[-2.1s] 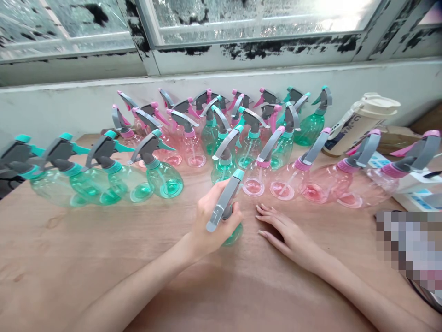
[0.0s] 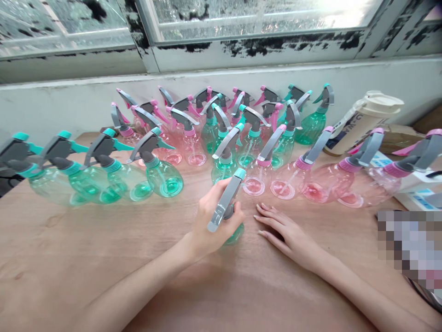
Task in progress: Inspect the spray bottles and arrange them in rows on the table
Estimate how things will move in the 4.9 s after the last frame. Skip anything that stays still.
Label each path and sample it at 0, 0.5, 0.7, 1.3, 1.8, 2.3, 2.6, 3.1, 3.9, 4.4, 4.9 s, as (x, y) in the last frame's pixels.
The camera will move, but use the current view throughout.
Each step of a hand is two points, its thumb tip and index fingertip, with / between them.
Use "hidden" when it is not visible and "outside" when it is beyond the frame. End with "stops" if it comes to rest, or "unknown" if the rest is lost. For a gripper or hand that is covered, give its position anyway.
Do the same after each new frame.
green spray bottle with grey trigger head: (229, 213) (228, 213) (228, 213) (228, 213) (228, 213) (229, 215) (230, 214) (191, 202) (195, 168) stops
left hand: (236, 203)/(241, 187) (235, 206)/(242, 189) (234, 206)/(242, 195) (236, 205)/(241, 185) (237, 204)/(240, 183) (237, 207)/(244, 193) (241, 204)/(241, 187) (201, 186)/(201, 179) (199, 147)/(195, 148) (192, 172)/(162, 147) (184, 149)/(180, 141)

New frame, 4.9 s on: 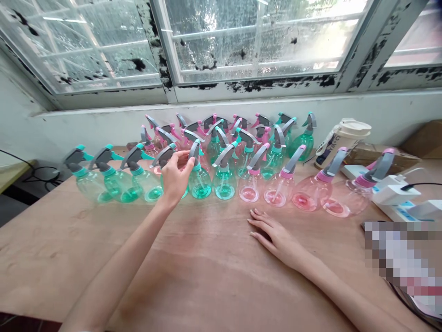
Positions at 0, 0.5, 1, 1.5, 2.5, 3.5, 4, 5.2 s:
green spray bottle with grey trigger head: (224, 176) (224, 176) (225, 179) (217, 211) (226, 219) stops
left hand: (193, 159)/(190, 154) (201, 172)/(195, 160) (224, 165)/(222, 161) (220, 207)/(212, 184) (231, 212)/(242, 198) (236, 211)/(243, 195) (237, 209)/(243, 196) (235, 210)/(237, 190)

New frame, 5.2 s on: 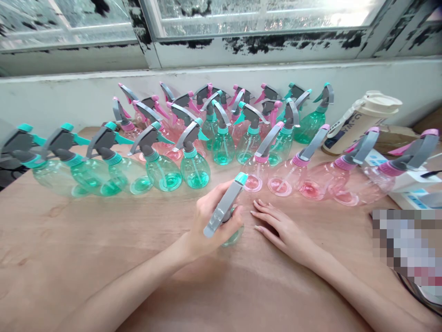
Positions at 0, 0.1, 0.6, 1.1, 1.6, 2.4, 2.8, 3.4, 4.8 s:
left hand: (240, 208)/(243, 184) (240, 208)/(243, 184) (240, 210)/(246, 189) (237, 210)/(247, 191) (238, 209)/(245, 192) (237, 212)/(244, 209) (239, 210)/(245, 183) (239, 209)/(245, 188) (241, 213)/(238, 197)

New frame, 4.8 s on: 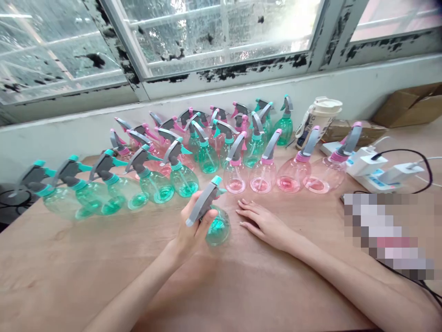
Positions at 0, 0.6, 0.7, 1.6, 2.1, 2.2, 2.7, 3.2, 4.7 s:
green spray bottle with grey trigger head: (212, 216) (207, 191) (207, 187) (207, 174) stops
pink spray bottle with grey trigger head: (235, 171) (235, 171) (235, 171) (235, 171) (235, 171) (235, 171) (237, 169) (238, 195) (226, 208)
left hand: (215, 208)/(216, 197) (211, 184)/(210, 181) (210, 176)/(210, 176) (209, 162)/(212, 162) (197, 178)/(189, 166) (200, 186)/(195, 176) (249, 176)/(245, 160) (244, 206)/(249, 189) (233, 206)/(246, 188)
right hand: (243, 224)/(235, 214) (259, 224)/(250, 214) (263, 224)/(253, 214) (266, 225)/(256, 215) (265, 225)/(256, 215) (265, 225)/(256, 215) (265, 223)/(255, 214) (265, 223)/(256, 213) (257, 222)/(249, 212)

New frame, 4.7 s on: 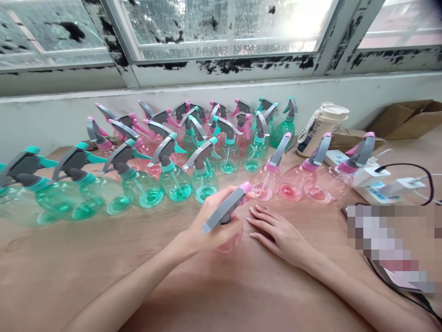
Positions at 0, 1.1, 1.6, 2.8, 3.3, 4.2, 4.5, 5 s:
left hand: (236, 220)/(251, 199) (240, 212)/(243, 187) (239, 211)/(243, 186) (241, 208)/(241, 187) (239, 209)/(241, 185) (237, 207)/(240, 182) stops

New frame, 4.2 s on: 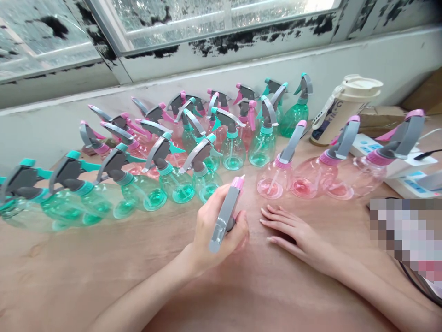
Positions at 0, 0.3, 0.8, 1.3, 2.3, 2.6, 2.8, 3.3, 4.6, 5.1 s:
pink spray bottle with grey trigger head: (231, 224) (230, 224) (230, 225) (229, 222) (229, 222) (229, 222) (229, 221) (237, 205) (246, 175) (246, 175)
left hand: (242, 214)/(245, 186) (241, 213)/(245, 186) (242, 213)/(245, 188) (245, 210)/(246, 187) (242, 210)/(245, 188) (247, 208)/(243, 205) (244, 213)/(245, 189) (241, 191)/(244, 173) (224, 202)/(213, 185) (269, 211)/(265, 199)

